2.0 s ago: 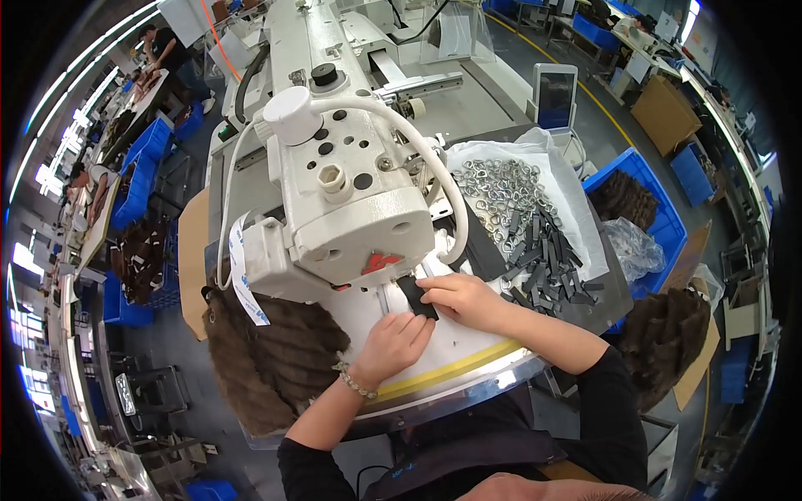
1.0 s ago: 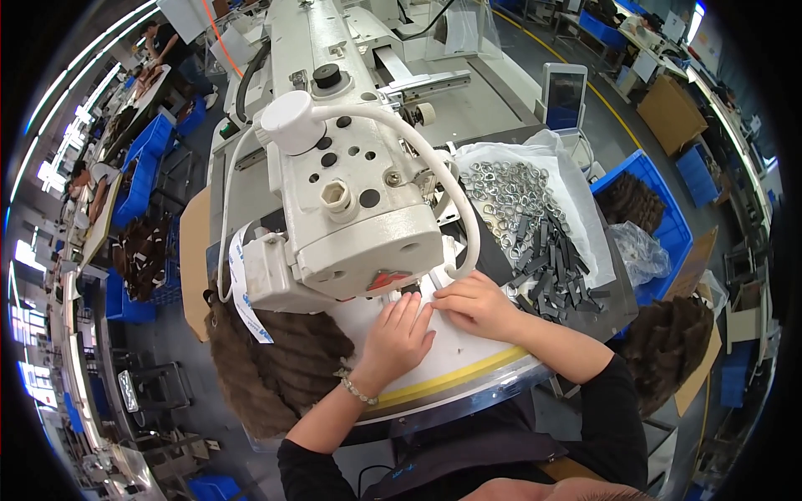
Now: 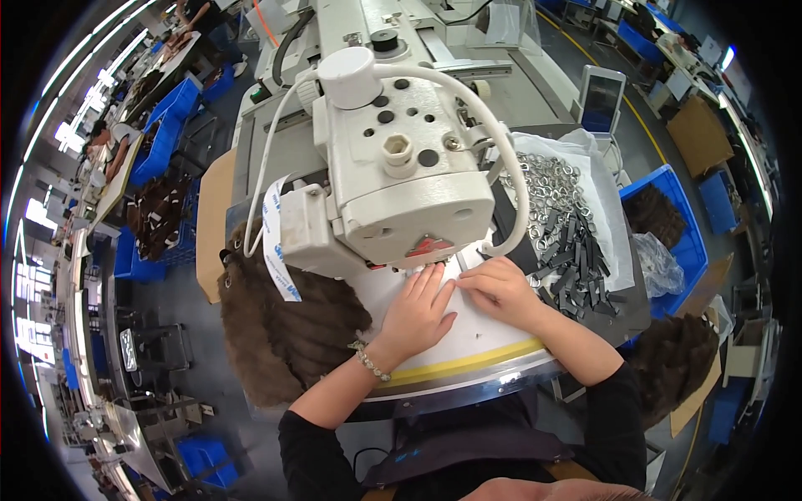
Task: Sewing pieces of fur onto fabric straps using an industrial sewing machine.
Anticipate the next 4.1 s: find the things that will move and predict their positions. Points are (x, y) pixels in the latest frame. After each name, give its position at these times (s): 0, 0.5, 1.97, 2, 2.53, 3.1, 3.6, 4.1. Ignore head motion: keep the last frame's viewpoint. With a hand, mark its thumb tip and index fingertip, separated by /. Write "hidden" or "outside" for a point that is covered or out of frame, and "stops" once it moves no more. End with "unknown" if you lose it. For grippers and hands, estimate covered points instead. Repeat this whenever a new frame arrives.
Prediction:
brown fur piece: (308, 322) (308, 322) (308, 322) (308, 322) (308, 322) (304, 308) (401, 337) (464, 365)
left hand: (453, 315)/(450, 281) (452, 315)/(450, 279) (451, 313)/(449, 279) (451, 313)/(449, 279) (434, 325)/(433, 289) (346, 352)/(353, 348) (468, 423)/(461, 421) (438, 350)/(462, 331)
right hand: (472, 291)/(461, 285) (472, 291)/(460, 283) (471, 291)/(459, 284) (471, 291)/(459, 284) (471, 291)/(462, 285) (468, 311)/(453, 306) (435, 341)/(392, 339) (488, 344)/(461, 317)

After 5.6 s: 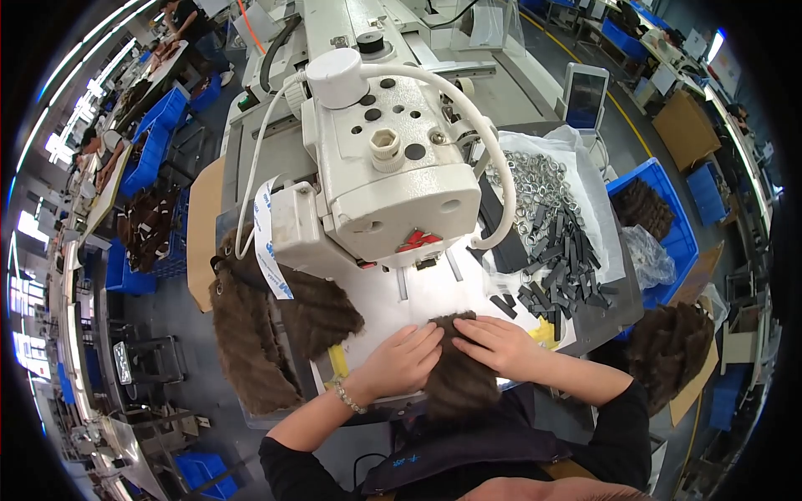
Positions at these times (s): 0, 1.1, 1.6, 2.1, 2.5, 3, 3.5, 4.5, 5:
brown fur piece: (460, 368) (463, 370) (468, 370) (465, 371) (469, 370) (470, 372) (467, 371) (451, 348) (449, 348)
left hand: (427, 367)/(436, 351) (436, 350)/(436, 339) (445, 355)/(441, 350) (442, 352)/(441, 344) (445, 355)/(441, 346) (441, 355)/(442, 342) (441, 357)/(440, 343) (418, 300)/(425, 286) (412, 294)/(419, 281)
right hand: (478, 356)/(458, 340) (473, 355)/(471, 346) (472, 356)/(468, 345) (471, 355)/(464, 344) (473, 350)/(467, 340) (475, 350)/(468, 342) (469, 349)/(463, 339) (451, 298)/(449, 292) (448, 289)/(451, 283)

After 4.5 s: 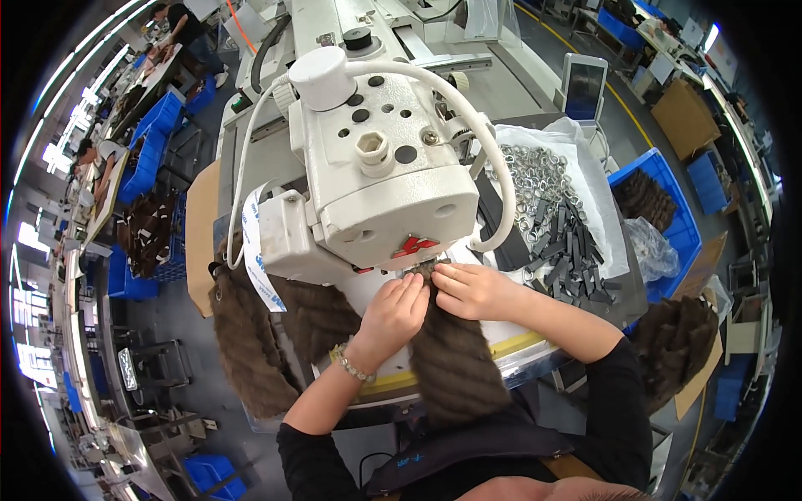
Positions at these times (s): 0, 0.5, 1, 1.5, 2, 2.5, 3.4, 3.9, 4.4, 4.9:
left hand: (418, 301)/(424, 286) (412, 294)/(418, 281) (410, 290)/(414, 279) (410, 292)/(413, 281) (410, 290)/(414, 280) (407, 292)/(410, 282) (399, 294)/(405, 283) (404, 292)/(407, 286) stops
right hand: (452, 297)/(450, 292) (449, 288)/(451, 283) (448, 282)/(449, 278) (450, 285)/(451, 281) (450, 284)/(454, 280) (446, 284)/(449, 281) (438, 284)/(446, 283) (448, 285)/(452, 281) (452, 278)/(450, 272) (457, 278)/(456, 273)

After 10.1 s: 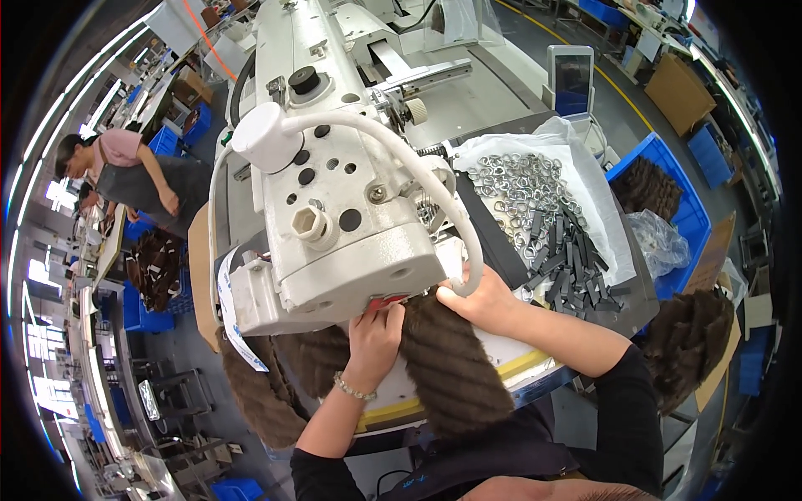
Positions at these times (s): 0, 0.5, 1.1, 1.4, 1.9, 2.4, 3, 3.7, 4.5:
small black ribbon strip: hidden hidden hidden hidden hidden hidden hidden (442, 327) (441, 352)
left hand: (396, 313)/(399, 307) (397, 316)/(398, 313) (439, 317)/(450, 296) (422, 321)/(441, 302) (462, 331)/(479, 319) (583, 322)/(581, 304) (583, 322)/(581, 322) (438, 350)/(449, 342) (440, 359)/(432, 363)
right hand: (451, 299)/(448, 296) (452, 300)/(451, 298) (464, 337)/(447, 330) (472, 298)/(460, 299) (495, 204)/(487, 204) (569, 150)/(566, 148) (606, 154)/(600, 149) (521, 200)/(518, 189) (516, 224)/(515, 220)

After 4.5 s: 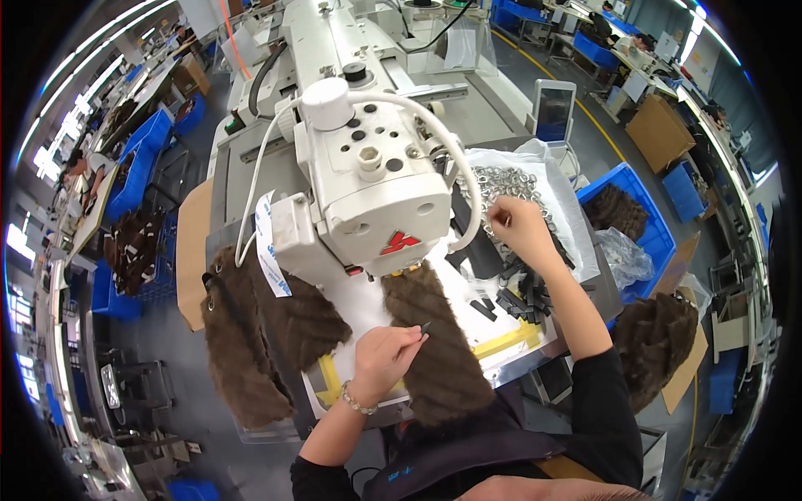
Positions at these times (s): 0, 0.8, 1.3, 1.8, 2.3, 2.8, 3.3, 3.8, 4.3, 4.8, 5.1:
small black ribbon strip: (424, 329) (421, 334) (424, 329) (421, 329) (434, 294) (427, 278) (428, 279) (425, 280) (430, 275) (428, 280) (426, 280)
small metal ring: (493, 219) (423, 323) (423, 338) (417, 335) (422, 294) (414, 276) (416, 278) hidden hidden hidden hidden
left hand: (421, 337)/(415, 338) (418, 341)/(412, 344) (421, 350)/(422, 347) (417, 349)/(419, 341) (410, 330)/(407, 325) (403, 313)/(390, 285) (411, 303)/(396, 269) (413, 301)/(403, 276) (404, 303)/(399, 276) stops
right hand: (492, 224)/(491, 220) (427, 329)/(434, 322) (429, 338)/(423, 331) (426, 337)/(424, 330) (424, 297)/(423, 292) (416, 280)/(413, 275) (418, 288)/(415, 278) (422, 287)/(420, 276) (420, 277)/(418, 268) (416, 285)/(415, 276) (418, 284)/(413, 277)

